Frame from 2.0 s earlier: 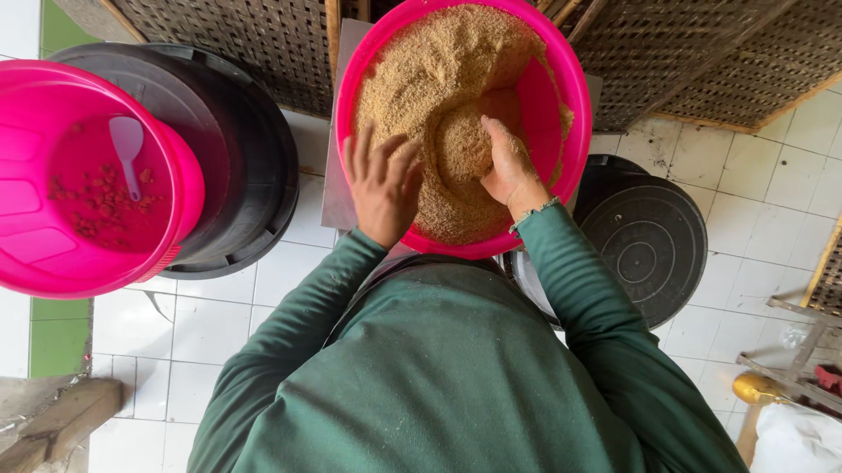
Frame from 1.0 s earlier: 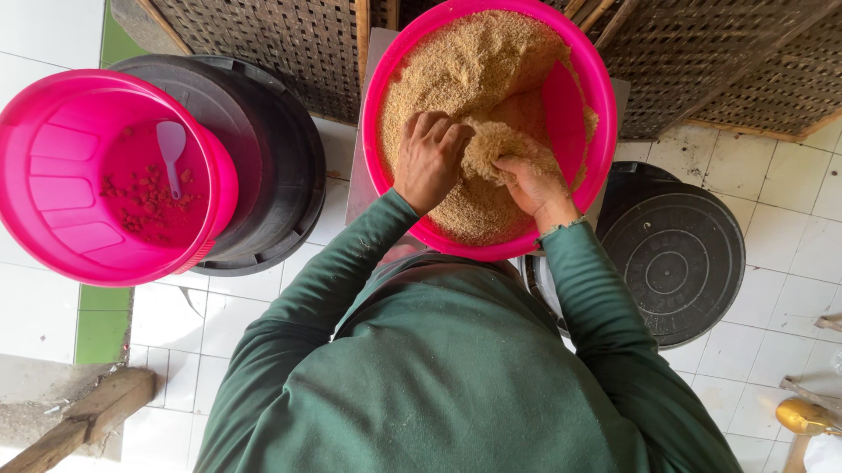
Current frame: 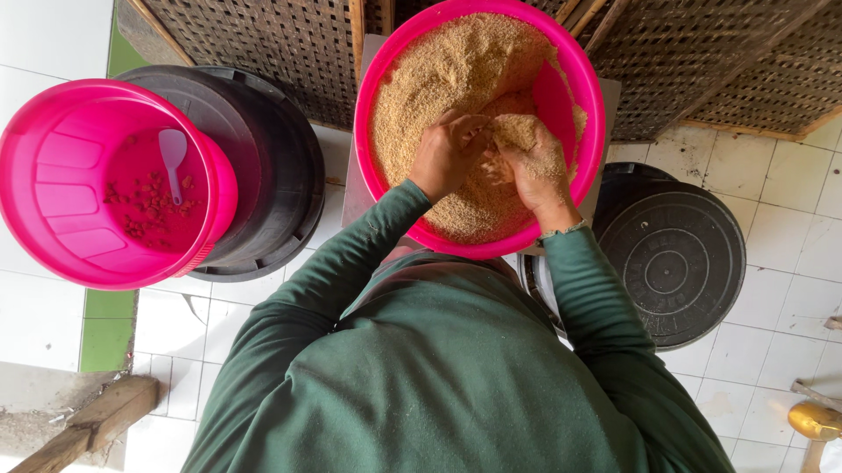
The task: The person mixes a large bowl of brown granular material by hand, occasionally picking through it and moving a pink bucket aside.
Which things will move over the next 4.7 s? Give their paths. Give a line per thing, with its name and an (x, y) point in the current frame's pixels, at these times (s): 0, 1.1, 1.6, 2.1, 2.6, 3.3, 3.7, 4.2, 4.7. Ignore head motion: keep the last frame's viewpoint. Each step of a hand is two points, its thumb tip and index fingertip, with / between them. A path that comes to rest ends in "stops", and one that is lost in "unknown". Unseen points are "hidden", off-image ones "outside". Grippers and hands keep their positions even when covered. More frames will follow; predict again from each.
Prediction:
left hand: (487, 135)/(486, 123) (475, 139)/(476, 126) (393, 151)/(388, 139) (146, 191)/(116, 194) (354, 204)/(354, 197) (341, 141)/(343, 135) (352, 135)/(350, 128) (357, 128)/(356, 119) (356, 125)/(354, 116)
right hand: (503, 141)/(504, 121) (500, 155)/(502, 120) (506, 160)/(504, 140) (517, 157)/(515, 143) (512, 122)/(519, 114) (497, 163)/(498, 168) (506, 148)/(484, 146) (476, 140)/(482, 124) (481, 160)/(490, 166)

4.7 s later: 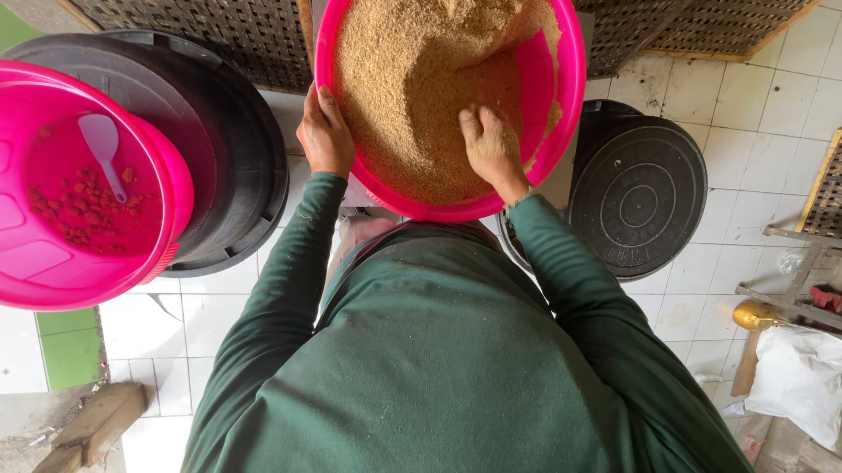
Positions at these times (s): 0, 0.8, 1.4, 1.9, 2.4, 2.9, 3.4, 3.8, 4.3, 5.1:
left hand: (322, 87)/(316, 76) (320, 88)/(313, 78) (320, 89)/(314, 79) (319, 94)/(314, 84) (318, 95)/(312, 85) (315, 93)/(309, 84) (318, 90)/(306, 79) (324, 100)/(290, 82) (322, 98)/(297, 77) (327, 99)/(309, 71)
right hand: (465, 114)/(473, 118) (449, 122)/(445, 116) (459, 90)/(458, 90) (523, 103)/(525, 92) (489, 114)/(500, 91) (490, 93)/(487, 103) (493, 93)/(481, 86) (504, 99)/(497, 93) (478, 130)/(486, 119) (499, 103)/(501, 102)

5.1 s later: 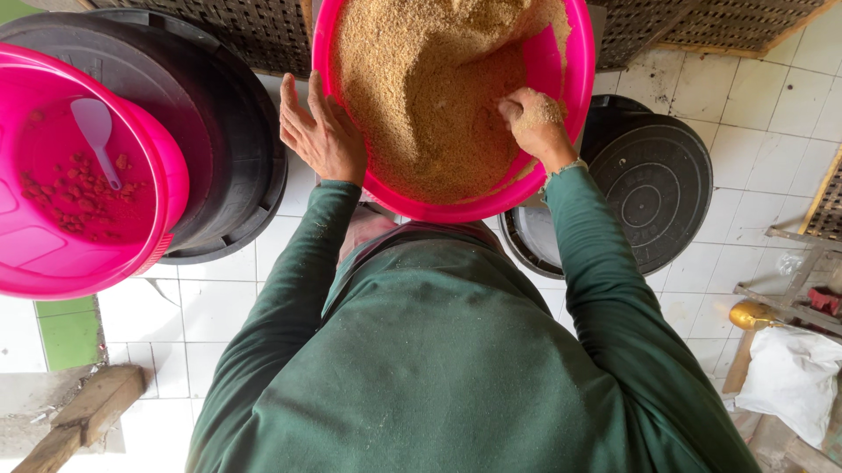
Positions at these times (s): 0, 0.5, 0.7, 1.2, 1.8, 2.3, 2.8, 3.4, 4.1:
left hand: (328, 100)/(311, 71) (346, 107)/(332, 76) (346, 109)/(334, 74) (346, 111)/(334, 74) (339, 119)/(322, 85) (316, 113)/(299, 86) (315, 107)/(298, 83) (318, 110)/(300, 86) (323, 112)/(303, 86)
right hand: (504, 109)/(506, 107) (525, 106)/(533, 108) (511, 111)/(524, 113) (513, 105)/(514, 89) (510, 71)/(506, 71) (476, 114)/(470, 104) (490, 120)/(479, 97) (489, 120)/(484, 105) (492, 81)/(490, 71)

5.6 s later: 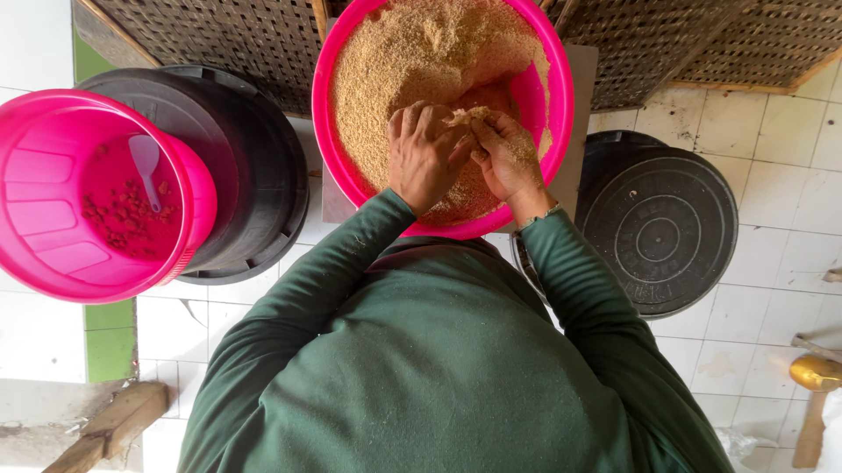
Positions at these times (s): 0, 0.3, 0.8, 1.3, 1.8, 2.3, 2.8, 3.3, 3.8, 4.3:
left hand: (469, 144)/(467, 120) (466, 145)/(464, 127) (447, 129)/(449, 119) (444, 121)/(445, 112) (446, 129)/(449, 115) (444, 121)/(450, 120) (441, 130)/(442, 118) (453, 135)/(459, 114) (439, 129)/(445, 109) (463, 117)/(467, 115)
right hand: (479, 122)/(474, 115) (480, 117)/(471, 110) (471, 127)/(465, 123) (469, 125)/(457, 122) (457, 129)/(461, 117) (464, 125)/(462, 117) (472, 123)/(465, 123) (468, 127)/(463, 136) (505, 115)/(496, 98) (558, 128)/(550, 70)

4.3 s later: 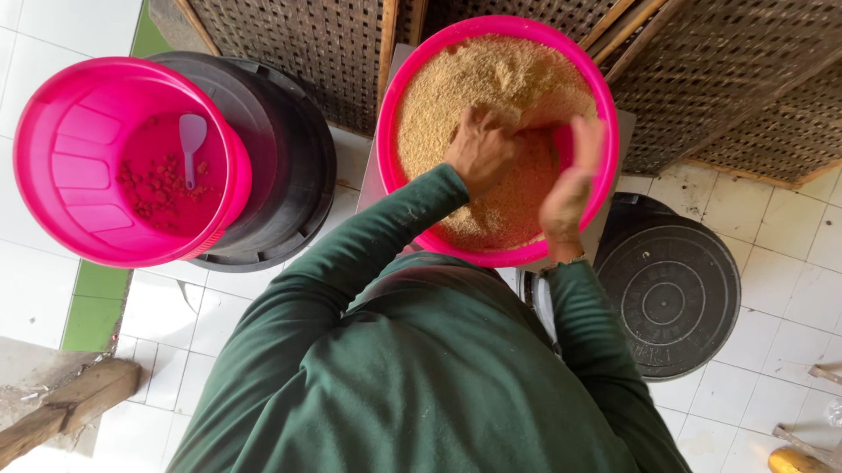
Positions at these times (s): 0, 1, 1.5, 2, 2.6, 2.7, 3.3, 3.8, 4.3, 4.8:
left hand: (499, 152)/(502, 150) (123, 182)/(122, 183) (381, 160)/(350, 143) (398, 157)/(368, 137) (394, 158)/(368, 142) (394, 159)/(368, 143) (396, 163)/(369, 146) (405, 158)/(376, 141) (497, 164)/(504, 145) (519, 154)/(526, 131)
right hand: (592, 174)/(590, 122) (538, 180)/(542, 172) (558, 137)/(563, 118) (526, 150)/(531, 147) (526, 148)/(508, 153) (519, 151)/(506, 149) (514, 150)/(517, 133) (520, 145)/(515, 141) (510, 162)/(509, 151) (521, 145)/(516, 151)

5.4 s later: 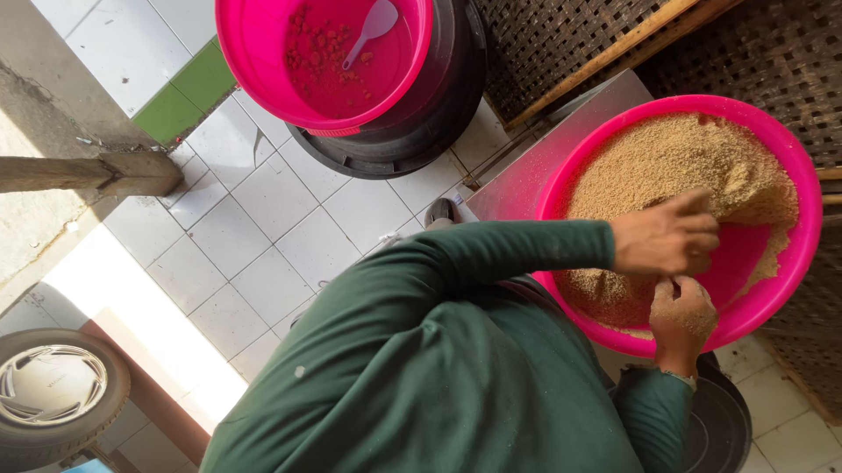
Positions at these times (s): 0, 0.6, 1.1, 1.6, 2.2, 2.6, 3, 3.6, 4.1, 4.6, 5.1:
pink plastic bucket with a scoop and brown lumps inside: (325, 43) (328, 26) (313, 4) (254, 13) outside (340, 34) (347, 55) (377, 54) stops
left hand: (665, 264)/(689, 259) (314, 98)/(295, 106) (266, 49)/(277, 50) outside outside (278, 98)/(282, 79) (311, 143)/(320, 139) (342, 177)/(342, 175) (619, 254)/(641, 240) (645, 254)/(658, 243) (442, 147)/(443, 142)
right hand: (667, 281)/(672, 286) (674, 294)/(681, 290) (676, 291)/(683, 285) (679, 292)/(686, 286) (674, 286)/(682, 280) (681, 294)/(685, 291) (690, 268)/(689, 269) (692, 252)/(693, 250) (682, 278)/(672, 273) (704, 281)/(700, 279) (664, 272)/(662, 275)

